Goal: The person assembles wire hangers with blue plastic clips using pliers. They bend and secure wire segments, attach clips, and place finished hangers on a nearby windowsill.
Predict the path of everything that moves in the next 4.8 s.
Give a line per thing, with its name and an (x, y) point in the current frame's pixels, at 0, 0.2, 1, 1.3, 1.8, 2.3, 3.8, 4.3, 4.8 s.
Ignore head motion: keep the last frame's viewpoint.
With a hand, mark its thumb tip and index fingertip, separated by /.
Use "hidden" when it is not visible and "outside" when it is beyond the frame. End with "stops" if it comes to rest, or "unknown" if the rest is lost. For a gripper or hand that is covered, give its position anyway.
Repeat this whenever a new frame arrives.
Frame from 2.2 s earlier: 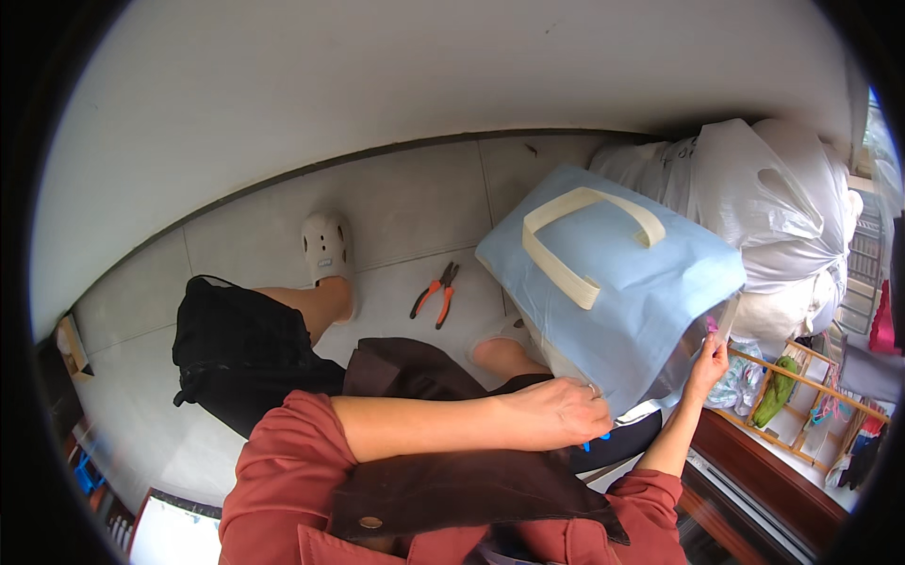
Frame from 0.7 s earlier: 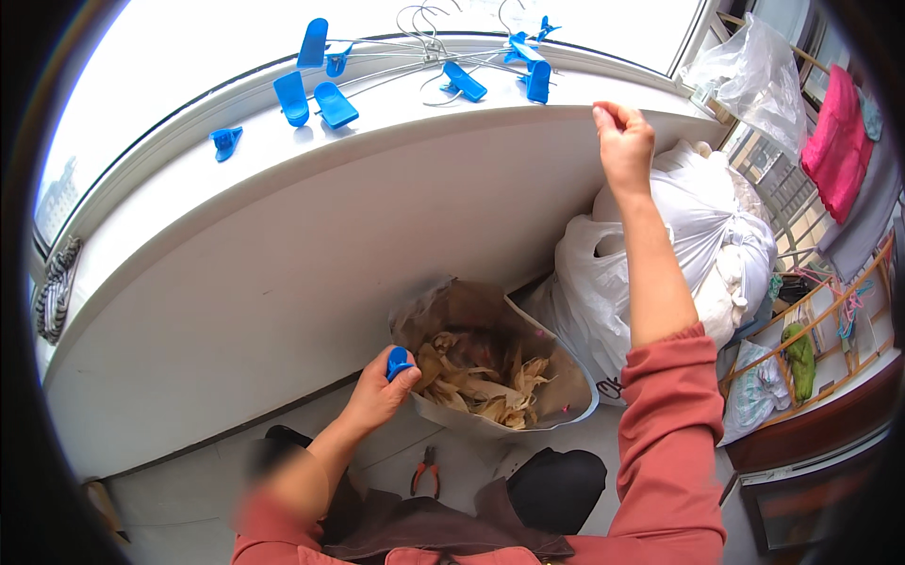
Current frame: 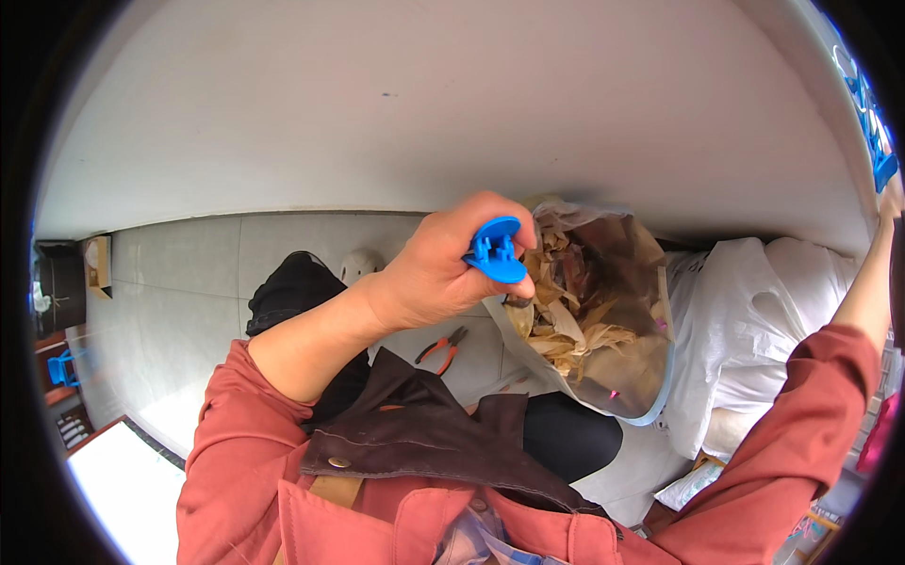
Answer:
blue plastic clip: (495, 250) (499, 308) (466, 444) (472, 426) (482, 422) (482, 409) (478, 390) (480, 406) (480, 415)
small metal torsion spring: hidden hidden (502, 443) (508, 429) (497, 427) (495, 416) hidden (521, 419) hidden
left hand: (533, 295)/(529, 244) (531, 363)/(536, 296) (470, 486)/(492, 444) (477, 475)/(498, 423) (487, 461)/(505, 416) (481, 413)/(500, 392) (483, 414)/(487, 386) (481, 422)/(490, 399) (485, 432)/(491, 408)

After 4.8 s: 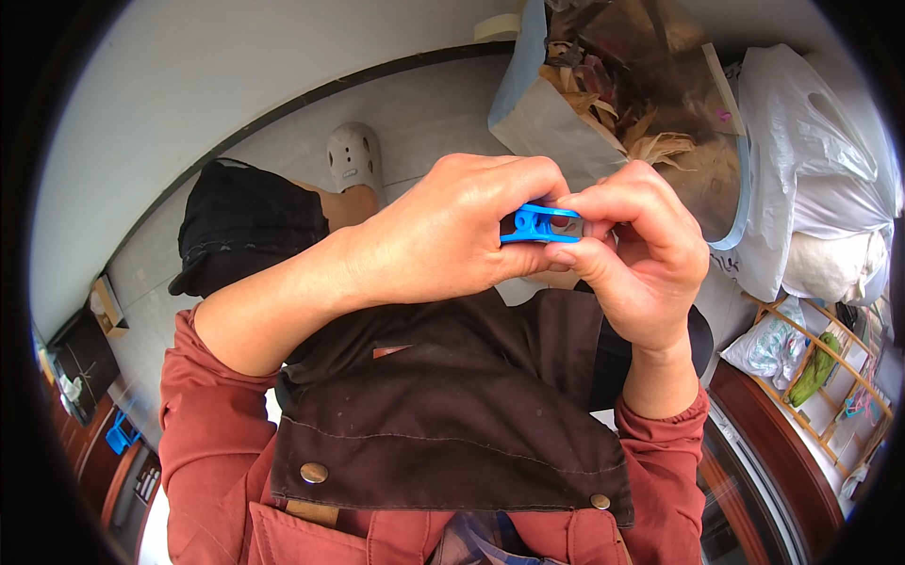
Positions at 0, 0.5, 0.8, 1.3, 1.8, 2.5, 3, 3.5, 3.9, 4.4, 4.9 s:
blue plastic clip: (540, 225) (567, 218) (655, 210) (599, 171) (577, 169) (592, 186) (578, 192) (582, 189) (582, 194) (576, 185) (548, 217)
small metal torsion spring: hidden hidden hidden hidden (638, 190) hidden hidden (654, 213) (659, 223) (641, 214) (619, 236)
left hand: (553, 259)/(554, 212) (557, 326)/(578, 188) (551, 331)/(581, 177) (565, 285)/(559, 156) (545, 186)/(535, 162) (545, 220)/(550, 146) (531, 198)/(533, 168) (536, 205)/(534, 166) (535, 212)/(539, 161) (534, 204)/(527, 170) (542, 227)/(549, 185)
right hand: (549, 244)/(569, 205) (606, 216)/(603, 199) (690, 183)/(653, 182) (653, 171)/(628, 164) (593, 214)/(610, 145) (591, 237)/(634, 168) (572, 261)/(623, 161) (577, 250)/(627, 152) (580, 248)/(632, 168) (570, 251)/(616, 142) (546, 233)/(572, 193)

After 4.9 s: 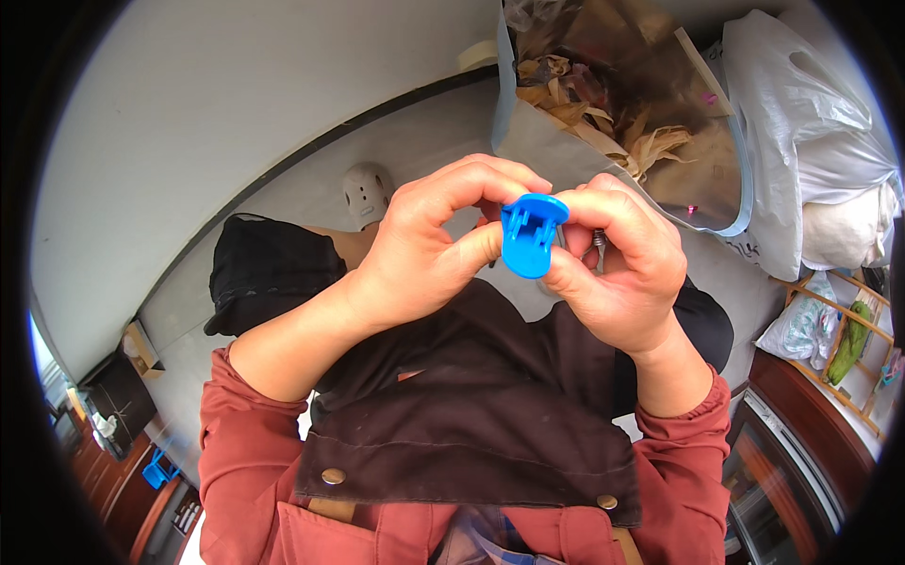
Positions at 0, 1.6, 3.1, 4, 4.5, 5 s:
blue plastic clip: (530, 233) (501, 189) (535, 219) (537, 227) stops
small metal torsion spring: (598, 240) (605, 200) (537, 219) (550, 222) (558, 223) (540, 222)
left hand: (527, 243)/(528, 202) (512, 215)/(510, 178) (508, 223)/(531, 193) (504, 234)/(536, 205) stops
right hand: (532, 247)/(543, 208) (613, 209)/(607, 176) (557, 240)/(569, 221) (574, 221)/(583, 217) (580, 213)/(590, 206) (567, 216)/(577, 213)

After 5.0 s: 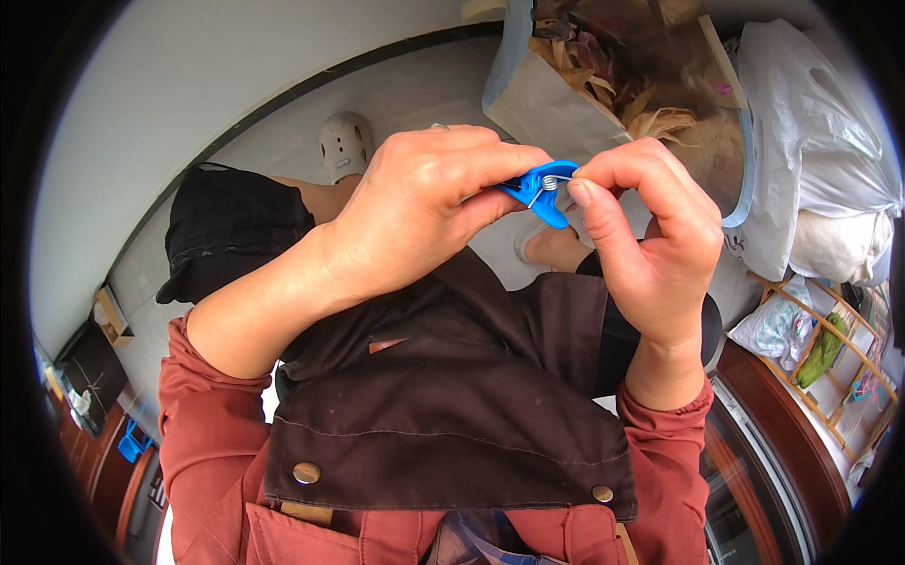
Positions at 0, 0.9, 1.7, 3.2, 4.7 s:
blue plastic clip: (540, 191) (523, 165) (532, 205) (534, 218) (534, 222)
small metal torsion spring: (550, 184) (616, 203) (552, 198) (544, 213) (537, 225)
left hand: (502, 195)/(541, 163) (528, 206)/(544, 171) (501, 207)/(537, 180) (496, 205)/(537, 187) (524, 246)/(537, 217)
right hand: (582, 181)/(595, 178) (649, 179)/(647, 189) (573, 187)/(588, 184) (555, 218)/(558, 195) (567, 233)/(560, 211)

